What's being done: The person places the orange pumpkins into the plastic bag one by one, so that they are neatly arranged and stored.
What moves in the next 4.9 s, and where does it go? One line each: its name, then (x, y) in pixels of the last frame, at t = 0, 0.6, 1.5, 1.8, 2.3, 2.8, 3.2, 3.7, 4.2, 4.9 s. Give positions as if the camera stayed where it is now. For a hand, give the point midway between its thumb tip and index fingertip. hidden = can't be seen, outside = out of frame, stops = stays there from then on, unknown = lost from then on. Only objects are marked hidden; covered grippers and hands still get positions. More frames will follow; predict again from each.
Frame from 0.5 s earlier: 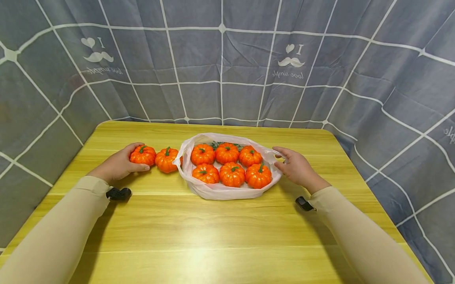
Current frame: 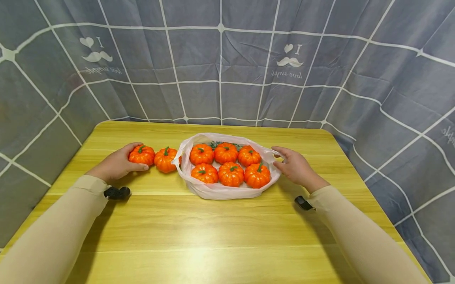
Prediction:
small orange pumpkin: (141, 156) (136, 140) (204, 148) (215, 153) (220, 157) stops
left hand: (143, 155) (138, 138) (205, 146) (216, 151) (222, 155) (221, 155) stops

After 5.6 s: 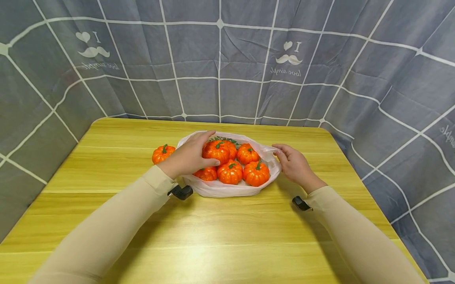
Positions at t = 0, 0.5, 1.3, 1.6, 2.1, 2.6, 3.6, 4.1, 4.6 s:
small orange pumpkin: (164, 156) (164, 156) (167, 156) (166, 156) (164, 155) (164, 155) (164, 156) (160, 149) (160, 136)
left hand: (215, 146) (183, 136) (169, 150) (169, 152) (164, 154) (164, 155) (164, 156) (158, 148) (159, 134)

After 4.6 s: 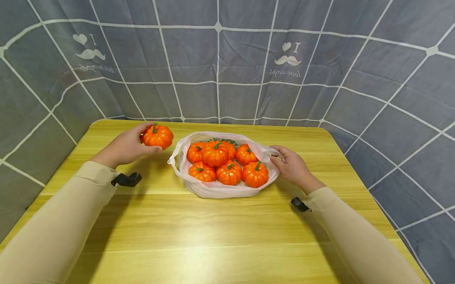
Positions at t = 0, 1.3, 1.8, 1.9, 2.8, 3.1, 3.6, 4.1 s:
small orange pumpkin: (158, 137) (236, 146) (245, 152) (246, 154) stops
left hand: (157, 135) (235, 145) (244, 150) stops

